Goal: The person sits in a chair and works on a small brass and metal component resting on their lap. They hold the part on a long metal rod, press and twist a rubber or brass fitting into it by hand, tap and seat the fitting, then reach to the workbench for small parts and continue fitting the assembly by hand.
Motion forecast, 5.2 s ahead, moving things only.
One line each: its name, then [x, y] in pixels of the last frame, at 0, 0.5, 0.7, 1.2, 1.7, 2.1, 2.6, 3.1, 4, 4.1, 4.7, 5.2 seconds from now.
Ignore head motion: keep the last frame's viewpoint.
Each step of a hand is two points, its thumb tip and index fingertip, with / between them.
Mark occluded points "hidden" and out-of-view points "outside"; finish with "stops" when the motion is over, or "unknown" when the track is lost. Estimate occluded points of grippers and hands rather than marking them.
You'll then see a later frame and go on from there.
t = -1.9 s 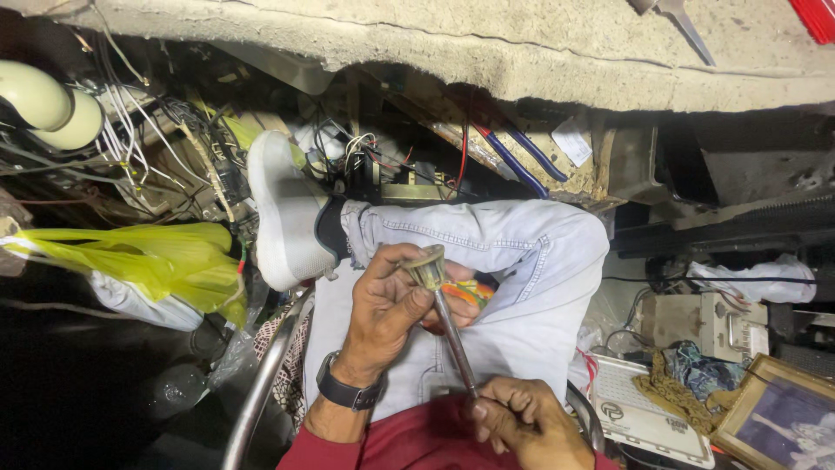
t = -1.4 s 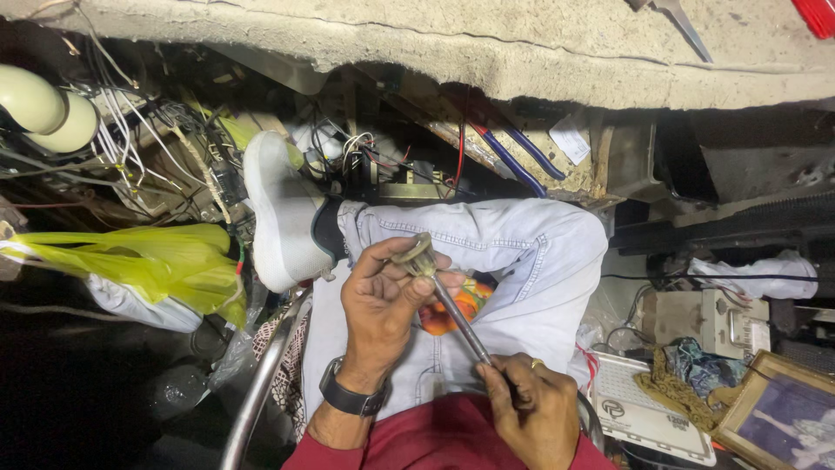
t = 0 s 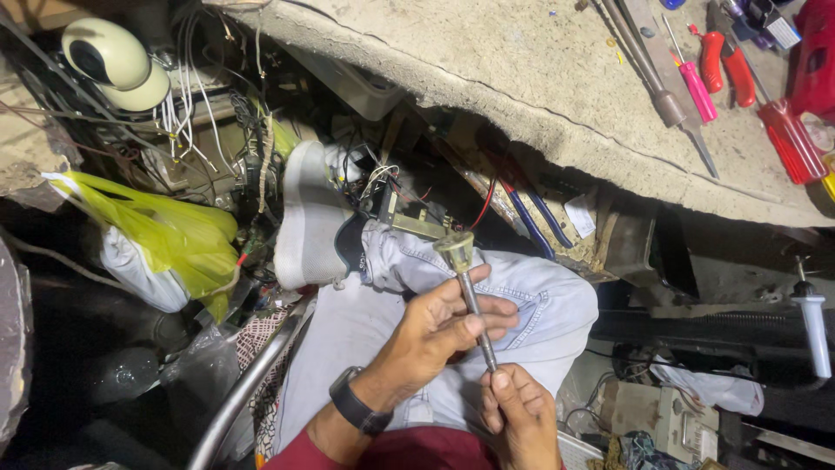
metal rod with flared brass-coloured end: [474, 305] [474, 308] [453, 308] [455, 308] [381, 258] [372, 222] [354, 150] [393, 196] [413, 210] [416, 213] [416, 242] [424, 249]
small metal blade fitting: hidden hidden hidden hidden outside outside [592, 77] [508, 244] [486, 287] [487, 289] [498, 311] [508, 298]
left hand: [480, 321]/[486, 274] [482, 316]/[458, 312] [463, 304]/[476, 281] [471, 306]/[469, 286] [381, 255]/[386, 233] [372, 207]/[380, 202] [354, 152]/[351, 137] [393, 177]/[386, 165] [427, 199]/[326, 127] [417, 196]/[336, 134] [398, 210]/[337, 182] [406, 217]/[348, 196]
right hand: [499, 375]/[486, 383] [508, 384]/[510, 383] [493, 376]/[482, 380] [494, 381]/[494, 379] [604, 222]/[608, 200] outside [804, 1]/outside [509, 267]/[520, 237] [502, 284]/[485, 274] [502, 283]/[486, 272] [510, 304]/[497, 300] [515, 306]/[511, 288]

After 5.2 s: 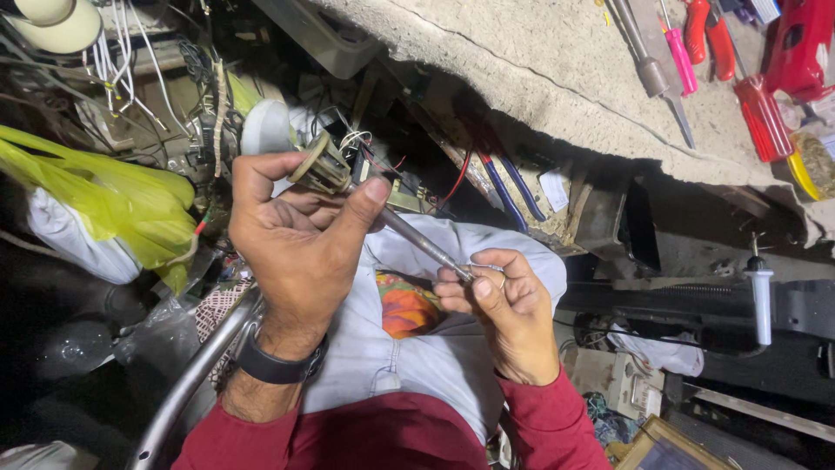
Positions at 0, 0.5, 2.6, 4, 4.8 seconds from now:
metal rod with flared brass-coloured end: [391, 219] [398, 225] hidden [438, 227] [440, 224]
small metal blade fitting: [478, 272] [482, 290] hidden [465, 301] [466, 290]
left hand: [371, 184]/[307, 159] [376, 191]/[318, 165] [413, 176]/[384, 152] [424, 192]/[442, 220] [431, 197]/[451, 203]
right hand: [484, 279]/[481, 261] [478, 297]/[477, 282] [461, 301]/[491, 267] [467, 292]/[447, 282] [477, 289]/[458, 268]

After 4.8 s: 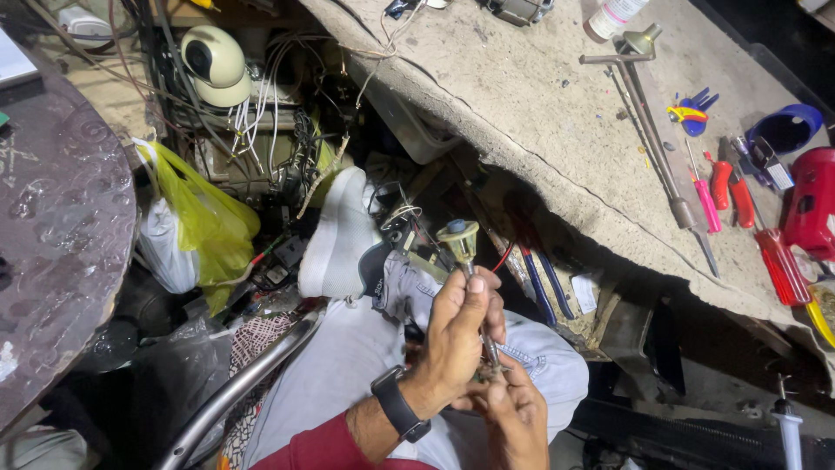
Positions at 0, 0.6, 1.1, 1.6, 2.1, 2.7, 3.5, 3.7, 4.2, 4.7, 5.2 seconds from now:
metal rod with flared brass-coloured end: [479, 304] [462, 306] [457, 308] [464, 306] [464, 314] [459, 306] [464, 308] [463, 310] [464, 314] [459, 315] [455, 316]
small metal blade fitting: [492, 375] [485, 382] [491, 392] [500, 387] [501, 396] [503, 394] [507, 397] [507, 396] [511, 399] [501, 393] [500, 398]
left hand: [481, 277]/[496, 287] [473, 286]/[434, 217] [465, 279]/[433, 229] [472, 282]/[431, 222] [465, 280]/[427, 224] [458, 271]/[430, 233] [458, 268]/[438, 243] [454, 264]/[432, 242] [457, 269]/[432, 251] [459, 277]/[433, 257] [454, 276]/[429, 257]
right hand: [502, 377]/[484, 352] [478, 389]/[490, 363] [490, 393]/[500, 378] [512, 391]/[498, 381] [488, 393]/[511, 386] [485, 399]/[520, 382] [526, 400]/[515, 385] [517, 411]/[512, 386] [516, 409]/[511, 387] [499, 403]/[501, 381] [510, 405]/[499, 392]

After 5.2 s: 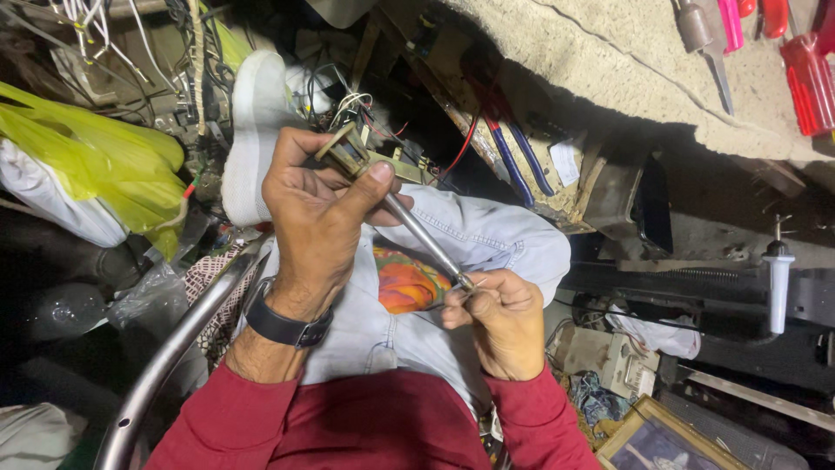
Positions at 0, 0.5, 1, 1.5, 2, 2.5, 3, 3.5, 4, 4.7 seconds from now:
metal rod with flared brass-coloured end: [402, 214] [417, 212] [418, 221] [413, 213] [419, 221] [412, 205] [413, 212] [377, 277] [391, 278] [367, 269]
small metal blade fitting: [470, 290] [465, 291] [462, 298] [461, 294] [457, 293] [403, 295] [416, 289] [329, 367] hidden hidden
left hand: [383, 166]/[349, 145] [403, 162]/[363, 128] [401, 170]/[369, 133] [396, 168]/[366, 120] [403, 182]/[372, 129] [411, 162]/[401, 132] [402, 167]/[403, 141] [399, 214]/[421, 205] [425, 245]/[441, 242] [378, 249]/[397, 237]
right hand: [481, 296]/[470, 284] [465, 302]/[472, 275] [462, 302]/[465, 286] [460, 302]/[455, 281] [455, 303]/[465, 292] [444, 300]/[416, 271] [427, 289]/[412, 270] [455, 275]/[467, 238] [484, 260]/[446, 247] [487, 284]/[507, 260]

